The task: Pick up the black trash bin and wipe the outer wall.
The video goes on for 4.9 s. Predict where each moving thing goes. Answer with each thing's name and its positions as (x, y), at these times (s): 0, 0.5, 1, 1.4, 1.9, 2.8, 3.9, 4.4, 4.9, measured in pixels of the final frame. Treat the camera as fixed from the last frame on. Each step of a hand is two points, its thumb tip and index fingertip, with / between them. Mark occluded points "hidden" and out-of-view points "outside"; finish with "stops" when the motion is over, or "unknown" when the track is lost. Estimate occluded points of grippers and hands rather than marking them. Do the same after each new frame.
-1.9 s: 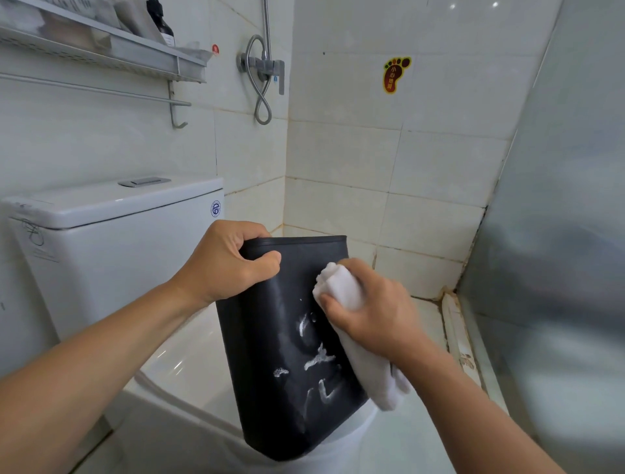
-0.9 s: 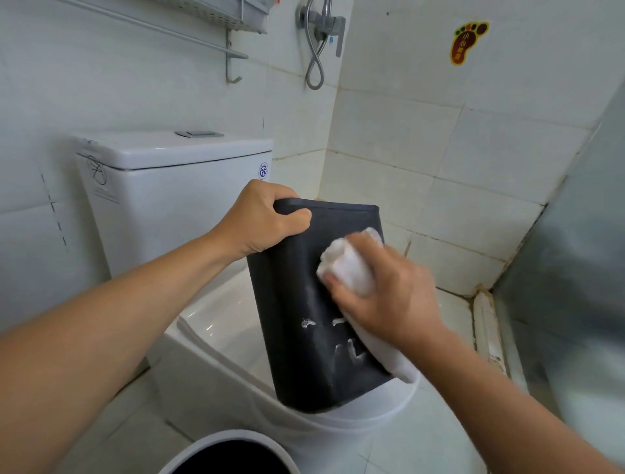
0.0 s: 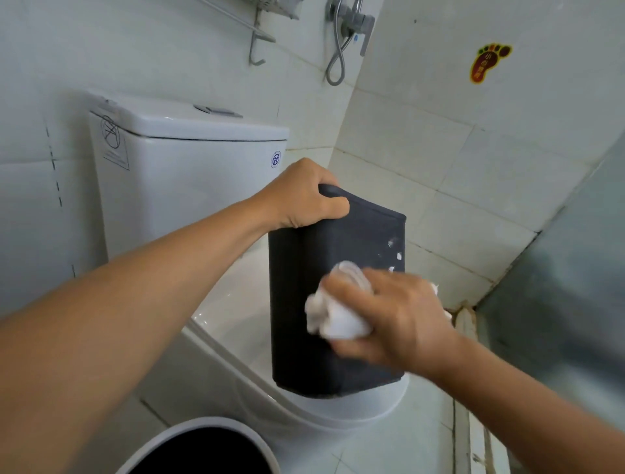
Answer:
white cloth: (350, 309) (353, 293) (366, 275) (371, 295) (371, 278) (367, 297) (379, 284) (390, 295) (393, 289)
left hand: (337, 205)/(319, 210) (345, 213)/(319, 213) (348, 214)/(318, 211) (352, 214)/(322, 209) (361, 216)/(324, 205) (356, 224)/(325, 217) (357, 224)/(321, 213) (345, 228)/(312, 218) (336, 232)/(299, 220)
right hand: (328, 328)/(329, 284) (331, 311)/(334, 268) (346, 292)/(349, 252) (353, 314)/(353, 274) (348, 290)/(353, 251) (349, 320)/(354, 277) (349, 287)/(359, 247) (359, 275)/(374, 248) (362, 272)/(383, 249)

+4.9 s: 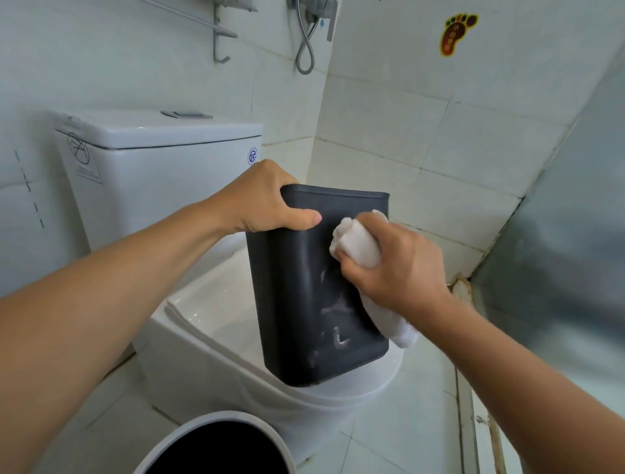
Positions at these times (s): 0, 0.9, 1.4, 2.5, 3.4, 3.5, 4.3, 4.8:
white cloth: (371, 269) (352, 267) (399, 252) (341, 287) (346, 280) (352, 278) (370, 274) (387, 242)
left hand: (312, 221)/(274, 213) (307, 226)/(326, 204) (311, 229)/(333, 207) (311, 225)/(353, 187) (316, 214)/(342, 186) (317, 214)/(342, 186) (322, 217)/(347, 186) (322, 216)/(348, 185)
right hand: (339, 256)/(358, 231) (328, 257)/(353, 230) (378, 230)/(422, 201) (324, 275)/(338, 242) (320, 267)/(337, 238) (325, 259)/(343, 232) (343, 245)/(358, 229) (374, 195)/(386, 204)

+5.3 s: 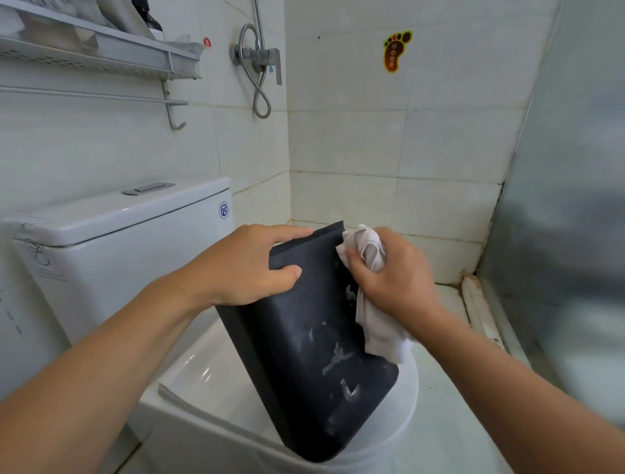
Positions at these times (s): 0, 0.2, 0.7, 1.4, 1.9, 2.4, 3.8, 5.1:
white cloth: (374, 285) (364, 342) (379, 300) (377, 304) (385, 287) (384, 274) (395, 320) (376, 276)
right hand: (348, 248)/(364, 251) (332, 329)/(344, 303) (344, 282)/(362, 265) (344, 289)/(355, 266) (358, 257)/(372, 247) (361, 239)/(371, 237) (364, 299)/(376, 284) (350, 245)/(366, 248)

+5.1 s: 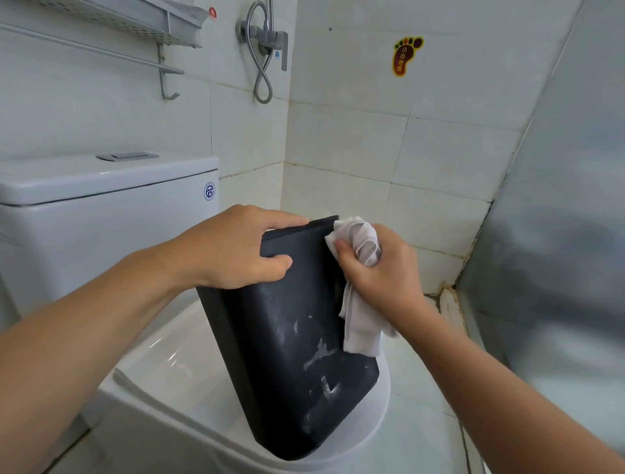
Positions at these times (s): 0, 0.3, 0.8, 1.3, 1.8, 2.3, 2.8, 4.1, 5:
white cloth: (361, 279) (366, 337) (375, 340) (372, 338) (375, 323) (377, 323) (374, 325) (366, 274) (351, 308)
right hand: (339, 242)/(354, 247) (336, 316)/(349, 296) (345, 328)/(360, 319) (343, 330)/(354, 302) (350, 314)/(357, 290) (347, 310)/(362, 293) (344, 310)/(358, 293) (339, 243)/(356, 251) (344, 280)/(355, 288)

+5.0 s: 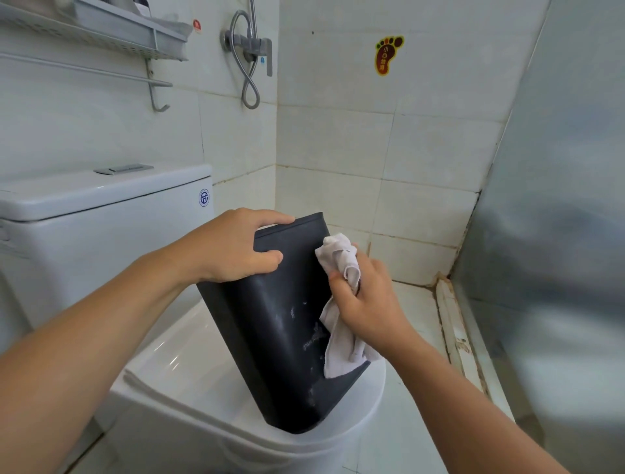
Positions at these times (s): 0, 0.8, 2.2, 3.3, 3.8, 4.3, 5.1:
white cloth: (342, 298) (333, 301) (323, 340) (333, 320) (321, 348) (284, 338) (299, 384)
right hand: (334, 273)/(346, 280) (322, 275)/(344, 247) (301, 328)/(313, 291) (307, 297)/(326, 276) (298, 335)/(309, 302) (259, 339)/(273, 294) (281, 405)/(279, 361)

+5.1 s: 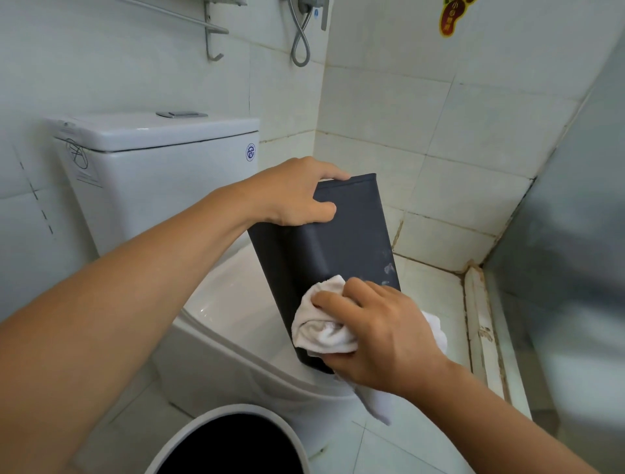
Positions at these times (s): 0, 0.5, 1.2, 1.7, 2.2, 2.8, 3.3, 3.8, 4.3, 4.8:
black rectangular trash bin: (330, 269) (326, 268) (329, 269) (332, 269) (330, 268) (339, 272) (333, 272) (332, 270) (317, 263) (299, 267)
white cloth: (337, 330) (353, 351) (381, 308) (392, 316) (399, 282) (424, 304) (409, 277) (396, 243) (355, 320) (339, 313)
left hand: (330, 204)/(346, 172) (330, 206)/(346, 173) (336, 210)/(358, 178) (359, 191)/(348, 179) (355, 204)/(349, 181) (358, 210)/(355, 180) (355, 209)/(352, 178) (345, 207)/(338, 174) (336, 200)/(314, 189) (314, 200)/(288, 197)
right hand: (319, 345)/(319, 307) (331, 369)/(332, 320) (359, 296)/(375, 265) (371, 293)/(393, 277) (378, 257)/(396, 235) (402, 280)/(419, 264) (388, 251)/(410, 238) (380, 210)/(402, 197) (334, 313)/(349, 282) (317, 295)/(330, 274)

